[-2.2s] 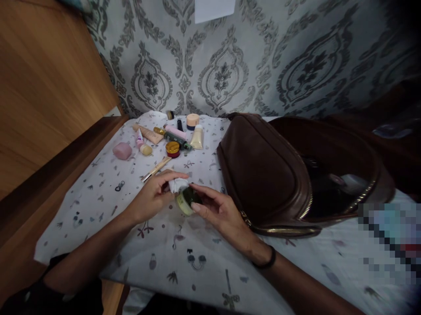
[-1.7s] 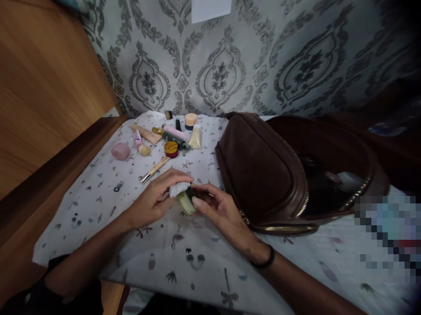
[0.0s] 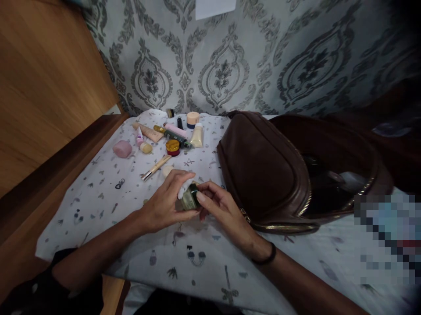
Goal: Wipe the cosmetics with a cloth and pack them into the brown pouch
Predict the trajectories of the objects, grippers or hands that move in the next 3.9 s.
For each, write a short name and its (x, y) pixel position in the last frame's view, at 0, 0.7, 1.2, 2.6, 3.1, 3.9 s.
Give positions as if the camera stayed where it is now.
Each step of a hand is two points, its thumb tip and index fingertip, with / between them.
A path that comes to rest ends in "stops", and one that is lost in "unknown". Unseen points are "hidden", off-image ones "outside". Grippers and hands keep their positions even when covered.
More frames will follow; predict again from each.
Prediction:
pale green jar with dark lid: (189, 198) (195, 197) (190, 191) (192, 201) (206, 182) (215, 190)
white wiping cloth: (184, 189) (184, 201) (182, 184) (187, 190) (193, 202) (182, 188)
left hand: (197, 208)/(198, 175) (199, 205)/(205, 184) (198, 205)/(196, 171) (190, 195)/(200, 178) (191, 205)/(207, 201) (187, 190)/(196, 182)
right hand: (194, 193)/(194, 194) (199, 189)/(198, 189) (193, 199)/(195, 187) (195, 193)/(194, 189) (215, 177)/(209, 179) (222, 203)/(215, 165)

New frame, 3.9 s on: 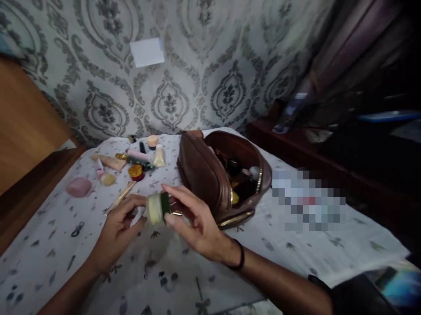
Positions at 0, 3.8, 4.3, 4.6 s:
white wiping cloth: (141, 213) (108, 215) (127, 217) (136, 218)
left hand: (146, 214)/(153, 203) (113, 214)/(126, 201) (150, 218)/(167, 202) (149, 221)/(166, 204)

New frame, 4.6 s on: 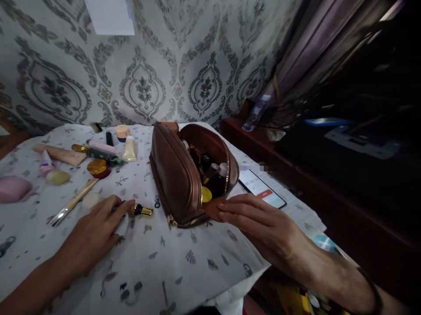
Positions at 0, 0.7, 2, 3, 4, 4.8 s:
white wiping cloth: (91, 225) (118, 224) (120, 246) (107, 241) (95, 236) (103, 238)
gold-capped foundation bottle: (141, 210) (140, 208) (146, 219) (137, 222) (133, 214) (132, 218)
left hand: (110, 225)/(133, 204) (101, 230)/(130, 204) (128, 245)/(138, 224) (118, 215)/(119, 228) (102, 208)/(121, 212) (114, 214)/(120, 218)
right hand: (237, 222)/(212, 219) (228, 222)/(214, 210) (130, 242)/(128, 218) (111, 242)/(121, 201) (112, 230)/(117, 212) (114, 230)/(115, 222)

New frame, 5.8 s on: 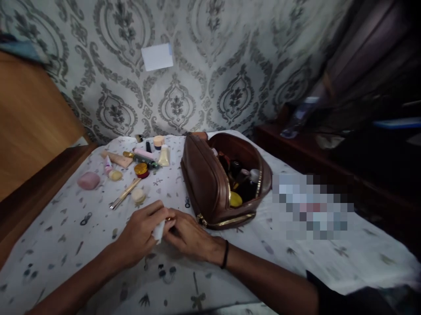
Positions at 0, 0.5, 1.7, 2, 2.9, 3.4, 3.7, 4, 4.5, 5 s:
white wiping cloth: (159, 231) (161, 229) (212, 206) (207, 207) (202, 210) (201, 210) (201, 211) (201, 211) (201, 212) hidden
gold-capped foundation bottle: (169, 220) (189, 227) (268, 243) (291, 217) (243, 159) (229, 148) (238, 134) (250, 135) (246, 139) (237, 138)
left hand: (171, 218)/(177, 220) (176, 211)/(186, 215) (205, 191)/(237, 179) (208, 193)/(228, 181) (210, 193)/(221, 185) (208, 193)/(222, 185) (205, 194)/(223, 184) (201, 194)/(224, 183) (205, 194)/(223, 183) (208, 197)/(222, 183)
right hand: (163, 232)/(163, 234) (178, 244)/(180, 226) (273, 252)/(263, 222) (290, 223)/(279, 199) (237, 169)/(240, 162) (227, 158)/(226, 152) (234, 139)/(240, 134) (244, 138)/(253, 135) (246, 141)/(248, 138) (236, 141)/(235, 141)

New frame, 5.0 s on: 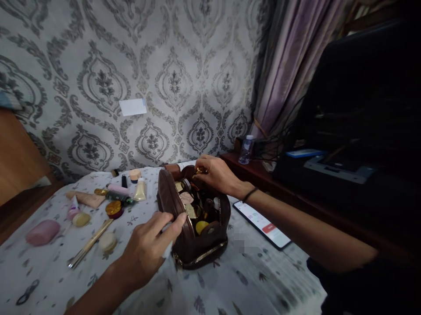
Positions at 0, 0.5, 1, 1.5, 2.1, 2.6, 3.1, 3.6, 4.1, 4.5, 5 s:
white wiping cloth: hidden hidden hidden hidden hidden hidden hidden (98, 247) (107, 268) (103, 248) (117, 262)
gold-capped foundation bottle: (199, 171) (188, 173) hidden hidden hidden hidden hidden hidden hidden hidden hidden
white and pink cosmetic tube: (74, 207) (74, 207) (74, 207) (74, 207) (74, 207) (82, 212) (94, 217) (110, 225) (125, 244) (119, 262) (129, 262)
left hand: (174, 232)/(186, 215) (165, 229)/(185, 216) (158, 232)/(185, 215) (163, 229)/(183, 216) (137, 237)/(151, 219) (83, 207)/(82, 200) (81, 202)/(78, 198) (106, 221)/(113, 223) (122, 249)/(130, 247) (107, 236)/(112, 229) (126, 253)/(133, 246)
right hand: (198, 174)/(198, 174) (190, 173)/(190, 175) (187, 176)/(189, 178) (191, 179)/(192, 181) (160, 233)/(152, 234) (119, 284)/(119, 294) (125, 276)/(123, 287) (122, 260)/(123, 241) (123, 269)/(127, 249) (132, 269)/(131, 259) (136, 270)/(134, 266)

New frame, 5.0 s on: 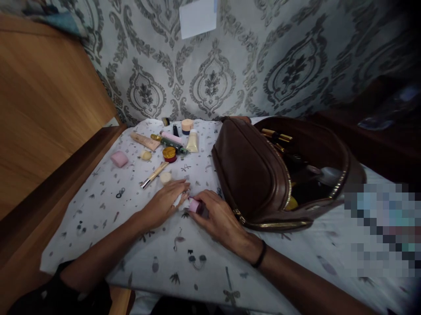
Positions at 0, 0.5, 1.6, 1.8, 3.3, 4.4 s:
white wiping cloth: (179, 199) (166, 184) (163, 183) (162, 182) (159, 178) (191, 207)
white and pink cosmetic tube: (189, 203) (183, 200) (182, 198) (181, 197) (178, 194) (180, 188)
left hand: (187, 195)/(191, 191) (173, 183)/(170, 176) (173, 181)/(174, 180) (172, 179)/(174, 176) (167, 173)/(171, 169) (186, 205)/(204, 200)
right hand: (194, 210)/(194, 208) (193, 210)/(192, 207) (193, 207)/(190, 201) (194, 206)/(190, 201) (190, 199)/(190, 207) (191, 208)/(192, 203)

